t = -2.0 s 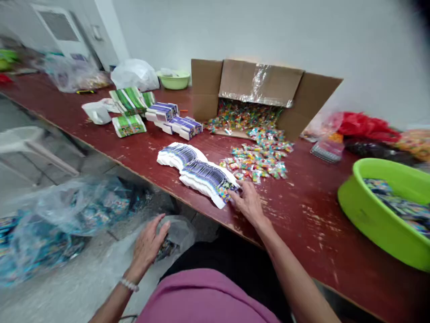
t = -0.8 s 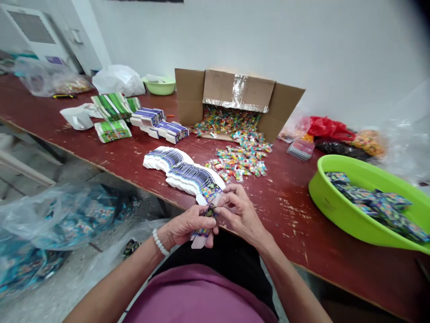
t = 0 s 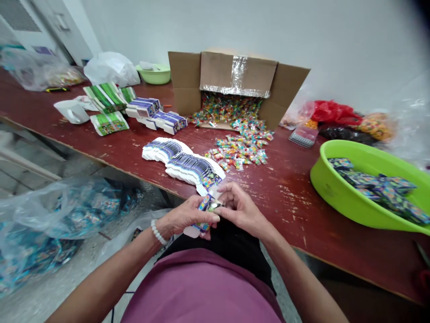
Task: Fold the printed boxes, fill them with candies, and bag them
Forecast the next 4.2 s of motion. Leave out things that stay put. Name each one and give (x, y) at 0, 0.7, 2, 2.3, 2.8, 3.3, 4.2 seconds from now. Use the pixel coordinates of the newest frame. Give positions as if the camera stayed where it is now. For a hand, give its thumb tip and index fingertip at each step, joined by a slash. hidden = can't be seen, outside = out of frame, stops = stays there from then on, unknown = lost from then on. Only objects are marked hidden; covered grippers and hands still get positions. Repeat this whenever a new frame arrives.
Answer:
dark colorful printed candy box: (205, 213) (209, 208) (197, 224) (194, 222) (197, 217) (197, 216) (185, 205)
left hand: (222, 223)/(218, 219) (211, 206)/(203, 190) (196, 207)/(207, 211) (192, 201)/(207, 219) (197, 200)/(210, 215) (199, 201)/(207, 198) (194, 199)/(194, 195)
right hand: (215, 210)/(217, 194) (216, 198)/(219, 188) (207, 207)/(207, 207) (199, 206)/(201, 206) (202, 200)/(205, 204) (203, 201)/(201, 203) (228, 186)/(228, 182)

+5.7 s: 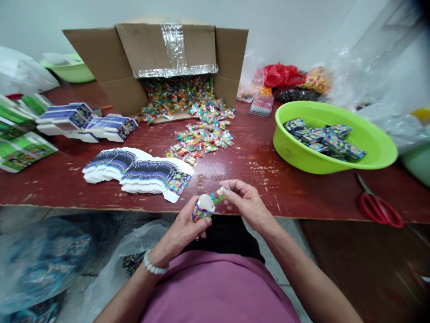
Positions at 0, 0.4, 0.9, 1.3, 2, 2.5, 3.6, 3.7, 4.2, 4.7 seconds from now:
dark colorful printed candy box: (202, 214) (198, 216) (202, 216) (194, 224) (186, 228) (186, 227) (142, 241) (130, 252) hidden hidden
dark colorful printed candy box: (179, 183) (179, 183) (179, 183) (179, 183) (179, 183) (179, 183) (179, 183) (179, 183) (179, 183) (192, 193)
small clear packet of colorful candies: (216, 197) (214, 199) (212, 209) hidden hidden hidden hidden hidden hidden hidden
left hand: (215, 218)/(211, 205) (212, 215)/(208, 205) (217, 220)/(212, 208) (192, 199)/(201, 192) (183, 196)/(198, 194) (185, 197)/(203, 200) (138, 220)/(142, 212) (131, 233)/(125, 226) (178, 188)/(176, 171) (178, 190)/(179, 179)
right hand: (222, 190)/(218, 186) (218, 193)/(219, 192) (211, 203)/(214, 205) (205, 203)/(206, 195) (191, 209)/(187, 211) (188, 208)/(188, 211) (164, 221)/(166, 183) (184, 175)/(186, 167) (182, 184)/(190, 172) (196, 188)/(201, 177)

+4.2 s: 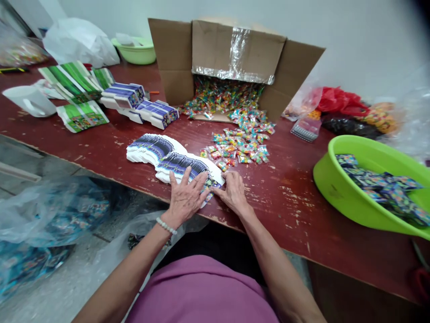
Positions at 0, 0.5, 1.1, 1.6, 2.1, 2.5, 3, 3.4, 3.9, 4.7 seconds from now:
dark colorful printed candy box: (213, 185) (220, 199) (234, 235) (236, 226) (234, 230) (233, 241) (238, 213) (240, 212) (244, 223) (249, 224)
left hand: (211, 191)/(212, 173) (210, 192)/(212, 182) (240, 240)/(244, 237) (242, 224)/(241, 235) (236, 215)/(240, 234) (250, 252)/(238, 248) (241, 221)/(234, 205) (241, 209)/(229, 184) (243, 210)/(237, 201) (248, 197)/(250, 217)
right hand: (212, 187)/(221, 176) (224, 195)/(231, 185) (242, 208)/(236, 205) (238, 211)/(247, 193) (234, 222)/(239, 218) (235, 236)/(240, 218) (242, 202)/(240, 210) (246, 201)/(245, 189) (248, 201)/(248, 195) (249, 201)/(247, 204)

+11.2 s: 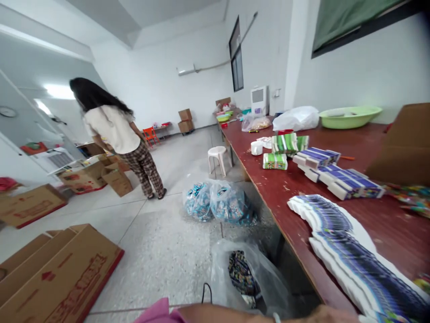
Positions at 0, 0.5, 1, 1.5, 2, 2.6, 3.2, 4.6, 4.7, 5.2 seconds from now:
dark colorful printed candy box: hidden hidden outside outside (281, 275) hidden hidden hidden hidden hidden

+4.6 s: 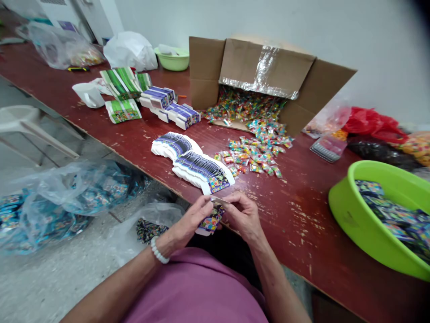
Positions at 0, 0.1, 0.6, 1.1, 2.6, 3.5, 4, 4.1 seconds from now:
dark colorful printed candy box: (211, 219) (209, 223) (212, 218) (218, 218) (214, 218) (219, 224) (216, 225) (214, 228)
small clear packet of colorful candies: hidden hidden hidden (244, 177) (239, 206) (230, 216) hidden hidden
left hand: (215, 204)/(217, 203) (211, 199)/(222, 212) (216, 196)/(224, 216) (224, 210)/(225, 208) (219, 221)/(221, 211) (223, 231)/(229, 220) (220, 233)/(227, 222) (221, 228)/(226, 220)
right hand: (223, 203)/(223, 204) (222, 205)/(220, 206) (222, 202)/(222, 206) (249, 176)/(245, 175) (248, 205)/(247, 203) (238, 214)/(234, 215) (227, 218)/(222, 219) (225, 217)/(219, 217)

